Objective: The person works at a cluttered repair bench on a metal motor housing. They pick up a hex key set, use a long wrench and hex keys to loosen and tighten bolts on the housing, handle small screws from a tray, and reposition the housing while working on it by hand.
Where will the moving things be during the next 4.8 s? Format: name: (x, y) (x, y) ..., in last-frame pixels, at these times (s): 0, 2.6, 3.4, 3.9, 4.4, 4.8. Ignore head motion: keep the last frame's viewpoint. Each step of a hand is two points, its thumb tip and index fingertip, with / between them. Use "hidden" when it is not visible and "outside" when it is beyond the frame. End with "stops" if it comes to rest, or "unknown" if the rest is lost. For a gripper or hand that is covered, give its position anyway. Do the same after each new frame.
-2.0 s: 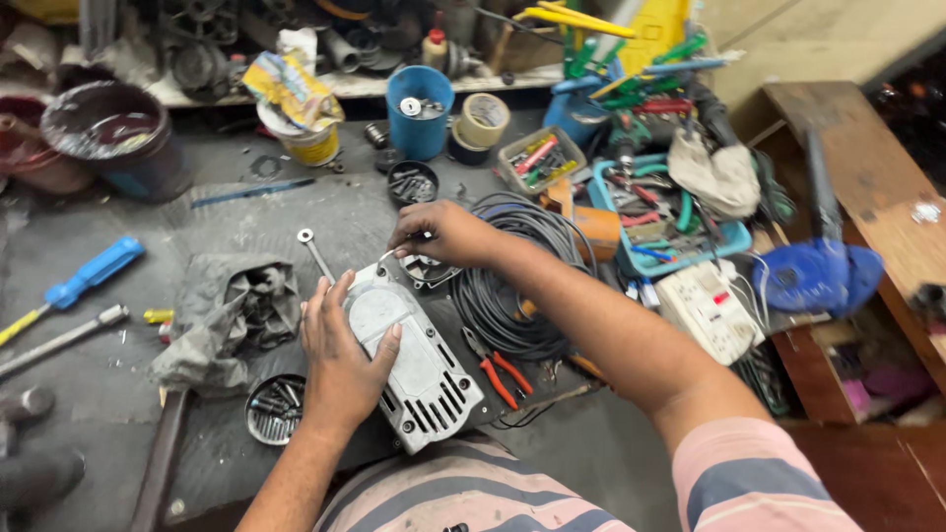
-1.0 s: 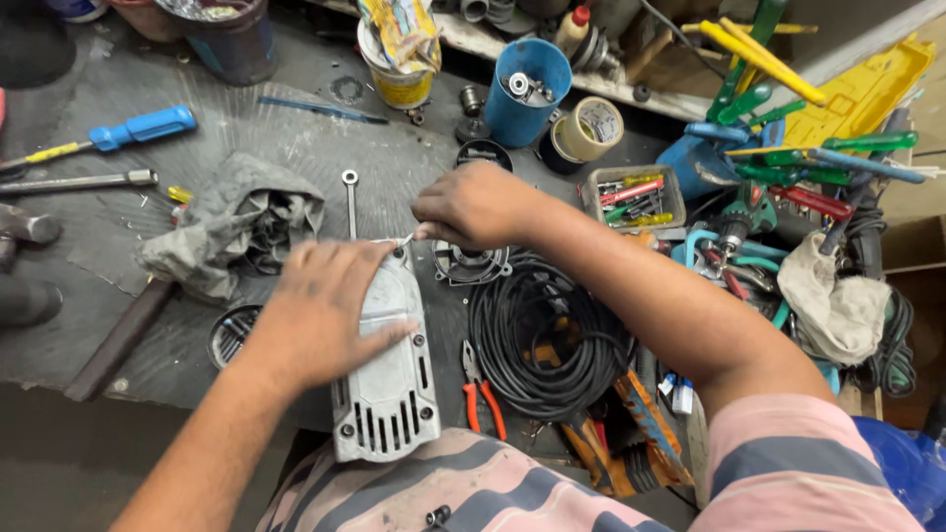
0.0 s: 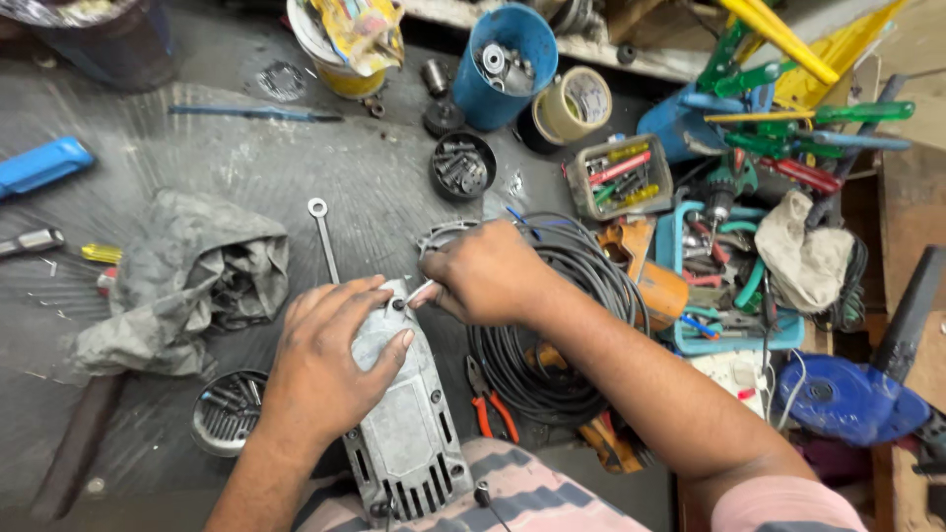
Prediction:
silver metal motor housing: (402, 406) hidden outside stops
silver hex key: (417, 293) hidden outside (121, 476) outside (62, 501)
right hand: (426, 302)/(456, 279) outside outside (120, 479)/(68, 500) outside outside

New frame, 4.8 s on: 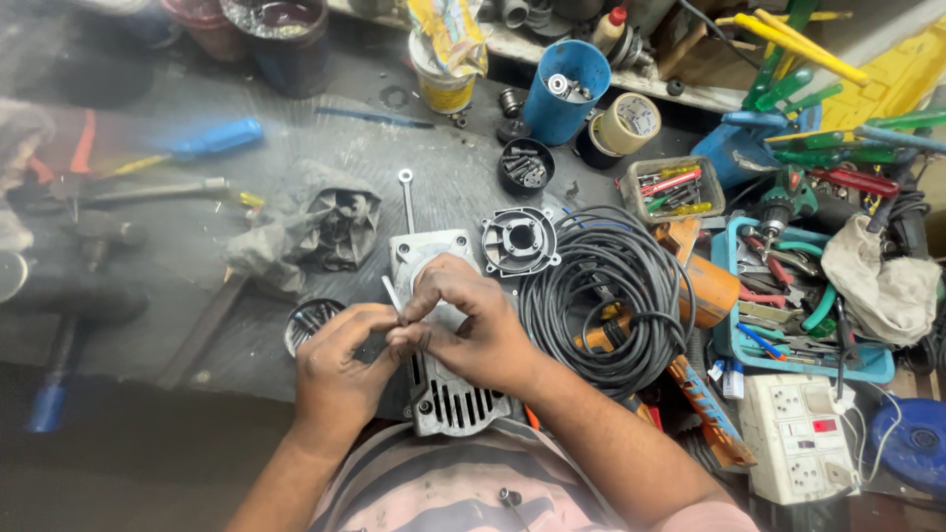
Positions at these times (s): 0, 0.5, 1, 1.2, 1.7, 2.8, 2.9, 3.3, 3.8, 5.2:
silver metal motor housing: (446, 332) (446, 332) (446, 332) (446, 332) (446, 332) (446, 332) (446, 332) (446, 332) (446, 332) (447, 352)
silver hex key: (395, 300) (414, 316) (414, 345) (437, 311) (416, 323) (437, 329) (437, 344) (424, 309) (421, 321) hidden
left hand: (407, 341)/(394, 320) (397, 343)/(391, 295) (426, 339)/(428, 317) (430, 342)/(440, 310) (429, 349)/(434, 318) (423, 341)/(425, 326) (426, 343)/(422, 319) (428, 318)/(418, 283) (400, 363)/(418, 331) (495, 264)/(504, 287)
right hand: (393, 338)/(411, 321) (405, 346)/(422, 327) (422, 345)/(411, 332) (423, 345)/(419, 334) (419, 353)/(424, 341) (417, 355)/(418, 343) (416, 355)/(420, 339) (405, 353)/(431, 338) (500, 322)/(503, 296) (451, 419)/(493, 335)

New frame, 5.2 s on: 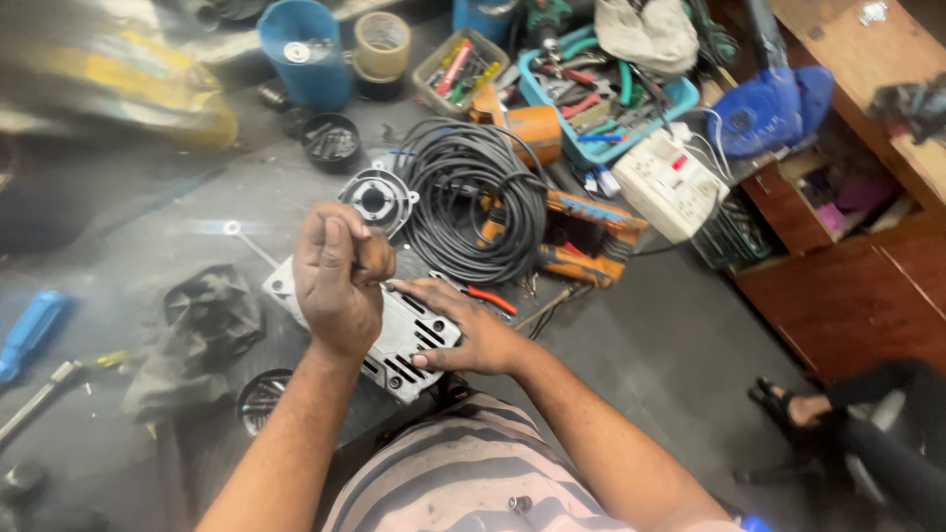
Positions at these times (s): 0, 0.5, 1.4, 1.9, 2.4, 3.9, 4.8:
silver metal motor housing: (387, 328) (387, 333) (371, 301) stops
silver hex key: hidden hidden (396, 255) (379, 278) (389, 247) (397, 271) (416, 276)
left hand: (329, 226)/(355, 238) (374, 256)/(409, 235) (396, 271)/(391, 255) (397, 265)/(381, 257) (394, 264)/(402, 261) (391, 230)/(397, 220) (417, 280)/(418, 251)
right hand: (415, 368)/(396, 284) (417, 364)/(395, 281) (398, 291)/(388, 280) (390, 294)/(397, 280) (394, 294)/(380, 282) (395, 305)/(390, 285) (406, 317)/(399, 294)

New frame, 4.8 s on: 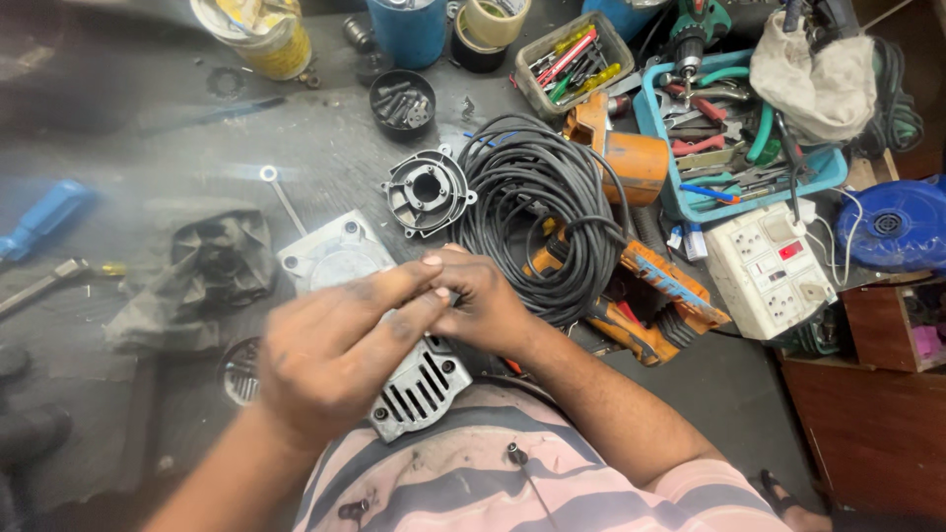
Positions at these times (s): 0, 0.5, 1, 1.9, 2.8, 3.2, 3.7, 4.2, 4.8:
silver hex key: (440, 293) (447, 299) (445, 304) (386, 312) hidden hidden (410, 337) hidden hidden
left hand: (435, 318)/(448, 286) (414, 333)/(415, 319) (451, 327)/(425, 302) (408, 297)/(411, 263) (468, 308)/(446, 275) (442, 319)/(432, 323) (436, 268)/(470, 290) (416, 351)/(429, 332) (428, 300)/(433, 250)
right hand: (419, 319)/(419, 294) (425, 318)/(423, 293) (432, 318)/(424, 288) (401, 326)/(403, 307) (415, 324)/(413, 300) (415, 313)/(424, 299) (409, 316)/(411, 303) (423, 331)/(422, 306) (419, 312)/(421, 294)

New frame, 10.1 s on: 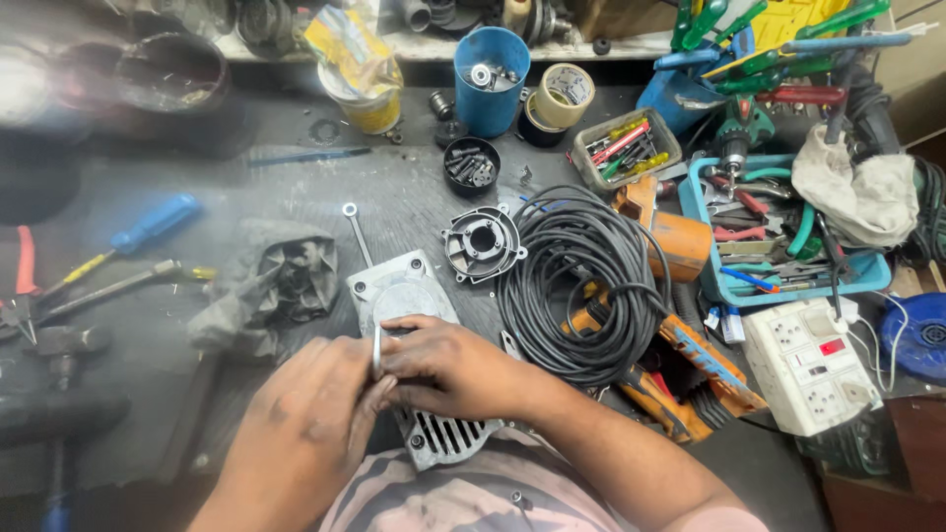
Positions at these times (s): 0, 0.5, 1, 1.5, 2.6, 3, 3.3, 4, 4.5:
silver hex key: (377, 349) (386, 336) (397, 366) (365, 399) (350, 341) (364, 357) (375, 370) (400, 469) (403, 447)
left hand: (389, 391)/(380, 353) (374, 359)/(369, 325) (390, 381)/(395, 355) (392, 415)/(368, 365) (356, 365)/(342, 381) (345, 417)/(350, 405) (365, 407)/(357, 387) (421, 528)/(426, 497) (413, 497)/(392, 477)
right hand: (393, 401)/(379, 390) (397, 376)/(393, 369) (387, 377)/(377, 354) (382, 385)/(376, 372) (385, 389)/(380, 379) (392, 395)/(390, 386) (381, 402)/(377, 390) (422, 462)/(422, 456) (416, 478)/(411, 459)

